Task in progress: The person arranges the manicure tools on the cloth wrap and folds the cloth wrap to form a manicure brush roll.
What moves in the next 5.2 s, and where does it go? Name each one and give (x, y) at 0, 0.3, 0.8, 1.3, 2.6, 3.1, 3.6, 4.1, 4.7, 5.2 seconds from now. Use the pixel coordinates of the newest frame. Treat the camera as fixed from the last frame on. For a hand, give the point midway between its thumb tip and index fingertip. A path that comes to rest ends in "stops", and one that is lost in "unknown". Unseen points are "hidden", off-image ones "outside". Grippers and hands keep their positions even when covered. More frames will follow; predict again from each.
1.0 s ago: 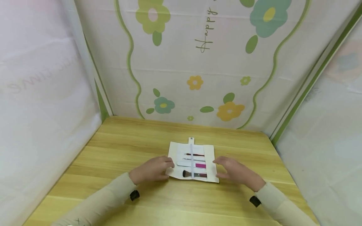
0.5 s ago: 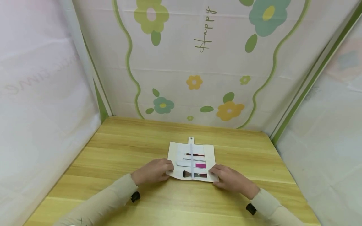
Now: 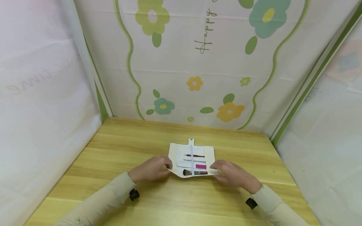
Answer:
white cloth tool wrap: (192, 161) (192, 158) (192, 157) (192, 157) (192, 153) stops
left hand: (170, 173) (169, 167) (169, 159) (168, 161) (172, 160) (172, 152) (184, 152) stops
right hand: (213, 175) (214, 169) (212, 163) (212, 164) (212, 162) (211, 152) (210, 149) (194, 140) (192, 140) (195, 143)

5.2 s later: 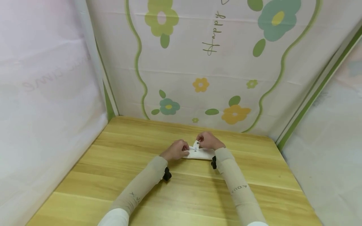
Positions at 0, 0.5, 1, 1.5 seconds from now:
right hand: (199, 144) (197, 147) (196, 151) (195, 153)

